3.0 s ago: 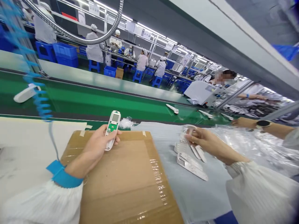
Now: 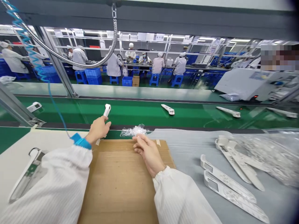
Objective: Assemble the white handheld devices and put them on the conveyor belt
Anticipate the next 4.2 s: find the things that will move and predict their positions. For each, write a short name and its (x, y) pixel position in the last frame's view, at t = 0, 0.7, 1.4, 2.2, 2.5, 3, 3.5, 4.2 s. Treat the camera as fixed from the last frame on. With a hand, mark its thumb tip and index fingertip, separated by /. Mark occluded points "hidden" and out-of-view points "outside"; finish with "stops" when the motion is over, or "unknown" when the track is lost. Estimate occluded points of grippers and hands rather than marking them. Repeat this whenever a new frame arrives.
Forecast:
white handheld device body with circuit board: (106, 116) (56, 114) stops
white handheld device body with circuit board: (168, 110) (161, 110) (133, 142) (113, 134) (117, 134) (123, 134) (130, 138) (128, 142)
white plastic front cover: (228, 180) hidden hidden hidden (219, 177) (151, 144) (133, 142) hidden
left hand: (112, 122)/(110, 120) (123, 144)/(126, 143) (129, 143)/(133, 142) (116, 134)/(119, 141) (122, 136)/(123, 141) (123, 136)/(126, 132) (130, 144)/(133, 138) (134, 145)/(132, 135)
right hand: (137, 136)/(136, 136) (161, 112)/(164, 109) (141, 133)/(137, 129) (152, 135)/(149, 134) (220, 172)/(216, 168) (153, 135)/(157, 127) (136, 134)/(135, 129) (135, 134)/(129, 138)

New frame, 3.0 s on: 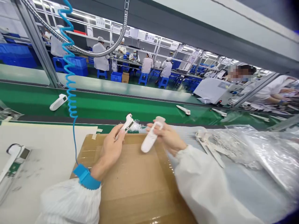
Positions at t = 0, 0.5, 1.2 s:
white handheld device body with circuit board: (125, 127) (132, 131) (132, 135)
white plastic front cover: (152, 136) (137, 134) hidden
left hand: (124, 130)/(126, 126) (131, 137)/(133, 131) (136, 138)/(133, 128)
right hand: (152, 128)/(155, 122) (138, 128)/(135, 123) (139, 127)/(132, 131)

